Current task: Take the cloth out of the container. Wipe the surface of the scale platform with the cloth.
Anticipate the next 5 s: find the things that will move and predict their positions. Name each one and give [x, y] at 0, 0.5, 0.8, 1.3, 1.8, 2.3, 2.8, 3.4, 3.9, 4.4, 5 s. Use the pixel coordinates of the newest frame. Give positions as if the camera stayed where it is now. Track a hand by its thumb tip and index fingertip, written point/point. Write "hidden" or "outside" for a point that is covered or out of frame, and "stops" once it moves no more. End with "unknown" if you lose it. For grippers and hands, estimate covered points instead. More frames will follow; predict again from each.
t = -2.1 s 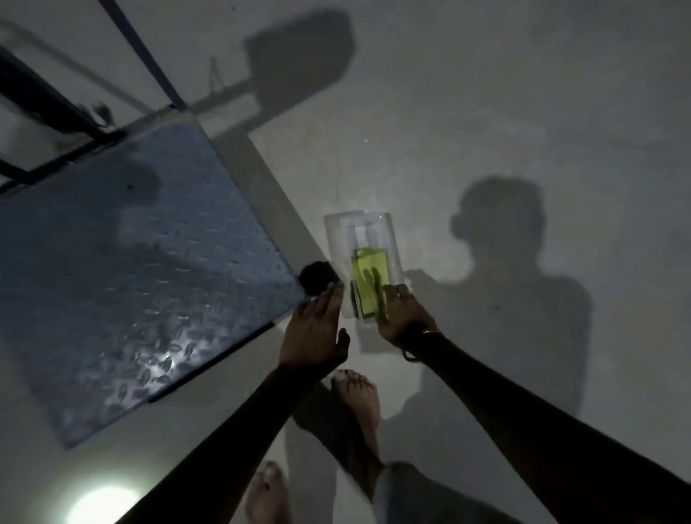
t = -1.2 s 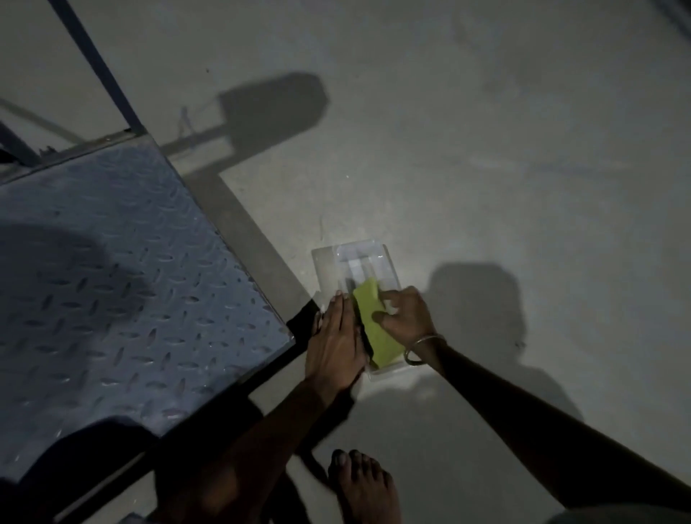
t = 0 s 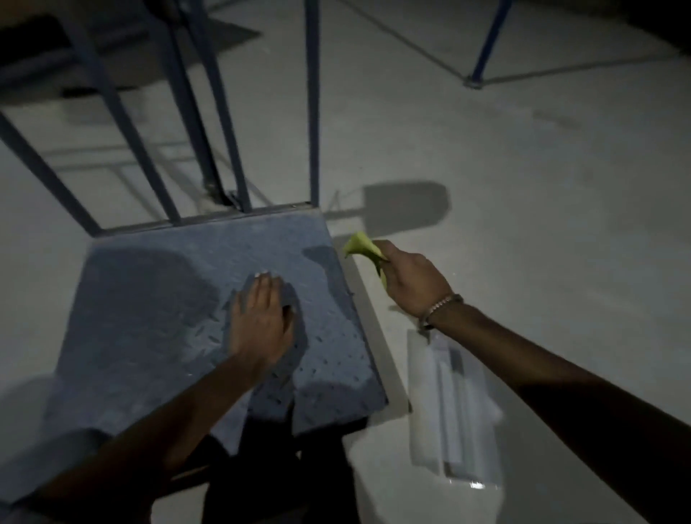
yellow-green cloth: [368, 254] [287, 260] [209, 237] [107, 247] [147, 242] [170, 243] [216, 234] [231, 234] [282, 224] [254, 223] [196, 249]
left hand: [288, 307]/[272, 283] [263, 308]/[248, 284] [163, 302]/[134, 293] [122, 318]/[103, 304] [123, 317]/[110, 306] [150, 317]/[140, 297] [185, 305]/[166, 283] [201, 310]/[192, 296] [199, 303]/[193, 296] [190, 314]/[187, 301] [113, 345]/[100, 330]
right hand: [385, 265]/[372, 244] [296, 287]/[269, 266] [227, 259]/[214, 231] [85, 277]/[83, 257] [109, 269]/[116, 247] [146, 266]/[146, 243] [183, 251]/[197, 228] [204, 252]/[208, 234] [264, 240]/[271, 220] [229, 239]/[243, 213] [167, 272]/[172, 244]

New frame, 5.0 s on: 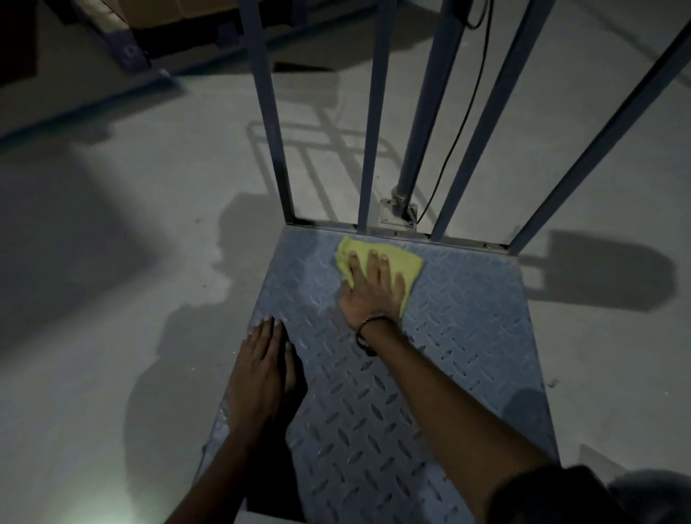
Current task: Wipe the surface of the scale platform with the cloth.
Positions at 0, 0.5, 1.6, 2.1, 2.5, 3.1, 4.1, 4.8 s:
yellow-green cloth: [378, 269] [423, 285] [350, 276] [383, 299] [374, 311] [525, 337] [280, 339] [300, 376]
left hand: [289, 348]/[279, 325] [319, 363]/[309, 329] [284, 383]/[277, 358] [280, 383]/[267, 355] [286, 383]/[274, 354] [329, 403]/[313, 367] [280, 446]/[263, 409] [257, 468]/[235, 407]
right hand: [344, 283]/[354, 254] [387, 298]/[396, 271] [328, 292]/[336, 264] [349, 314]/[361, 286] [347, 338]/[351, 303] [487, 344]/[504, 319] [245, 362]/[248, 333] [267, 413]/[271, 371]

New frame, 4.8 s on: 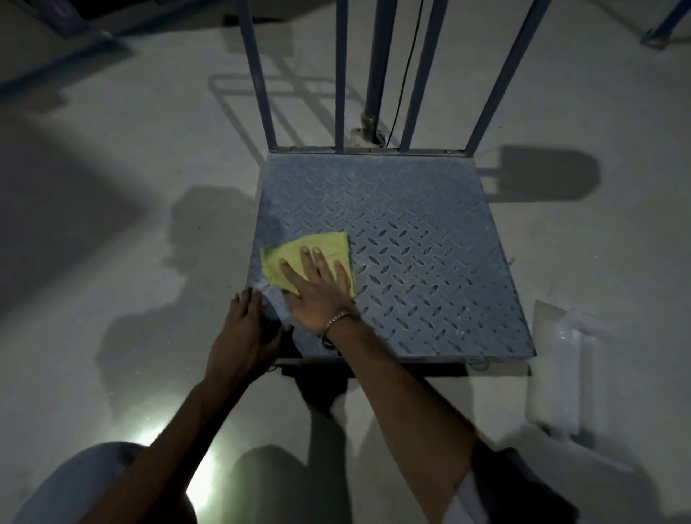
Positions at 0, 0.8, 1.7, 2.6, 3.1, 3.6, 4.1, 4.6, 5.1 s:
yellow-green cloth: [309, 263] [378, 244] [278, 311] [326, 315] [326, 322] [362, 324] [401, 321] [510, 293] [502, 264]
left hand: [287, 330]/[259, 293] [293, 338]/[247, 307] [232, 369]/[245, 349] [279, 270]/[275, 259] [282, 275]/[279, 250] [285, 299]/[291, 277] [335, 298]/[331, 281] [336, 293]/[325, 283] [436, 306]/[426, 279]
right hand: [286, 293]/[283, 262] [353, 268]/[366, 241] [260, 358]/[254, 322] [310, 354]/[309, 318] [304, 358]/[306, 321] [338, 354]/[337, 317] [383, 353]/[380, 316] [503, 307]/[516, 294] [492, 279]/[502, 262]

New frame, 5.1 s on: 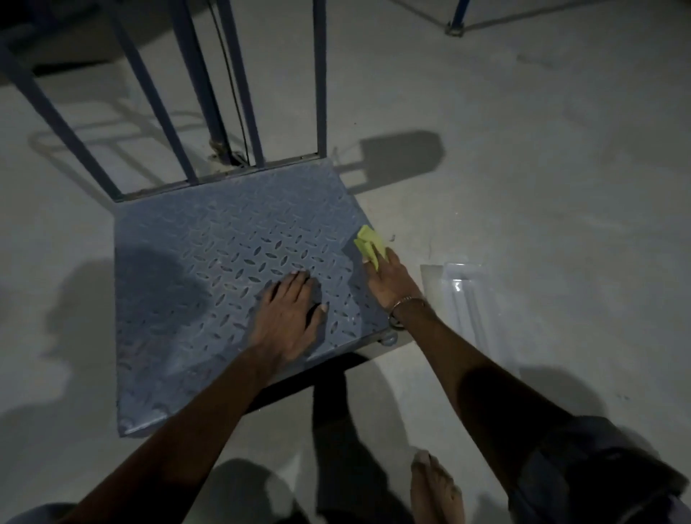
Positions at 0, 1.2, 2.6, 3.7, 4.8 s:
yellow-green cloth: [370, 245] [344, 174] [374, 222] [433, 348] [412, 334]
left hand: [321, 303]/[309, 281] [338, 215]/[328, 198] [365, 253]/[357, 229] [397, 323]/[403, 290] [323, 323]/[336, 301]
right hand: [366, 262]/[372, 244] [344, 184]/[338, 189] [375, 234]/[366, 224] [417, 362]/[433, 345] [405, 353]/[425, 336]

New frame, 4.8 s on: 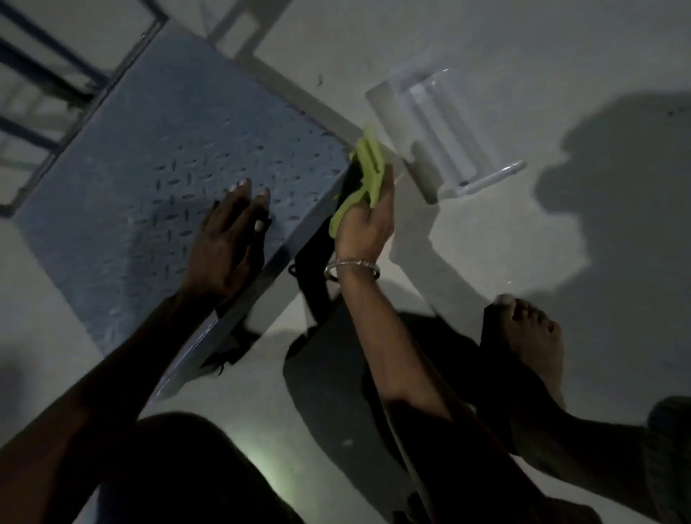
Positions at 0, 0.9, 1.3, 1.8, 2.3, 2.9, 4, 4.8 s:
yellow-green cloth: [364, 180] [279, 268] [264, 280] [236, 305] [213, 324] [168, 356] [94, 358] [87, 378]
left hand: [259, 222]/[260, 191] [220, 257]/[209, 224] unknown
right hand: [362, 206]/[384, 174] [268, 290]/[281, 269] [248, 301]/[292, 266] [219, 340]/[250, 291] [236, 341]/[204, 336] [185, 340]/[181, 366] [109, 338]/[105, 359] [81, 371]/[78, 368]

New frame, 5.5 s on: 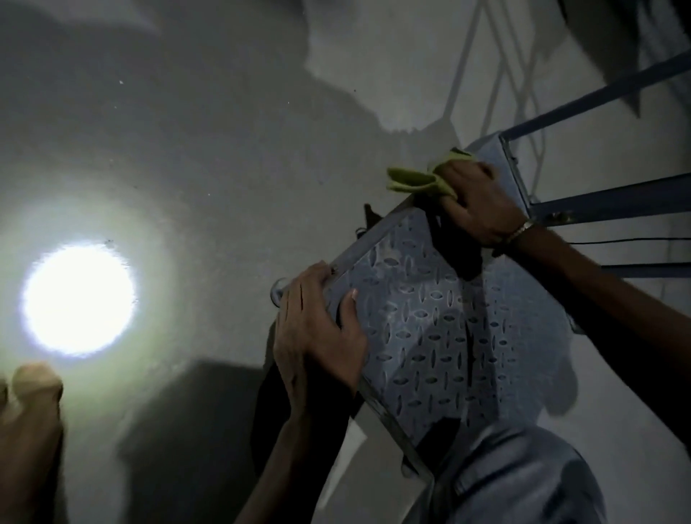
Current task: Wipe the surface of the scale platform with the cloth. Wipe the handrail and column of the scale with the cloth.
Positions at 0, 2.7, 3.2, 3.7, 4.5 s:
yellow-green cloth: [434, 177] hidden [384, 228] [453, 236] outside
left hand: [350, 290]/[331, 268] [372, 359]/[364, 323] [374, 335]/[357, 297] [419, 247]/[408, 218] [459, 219]/[455, 204]

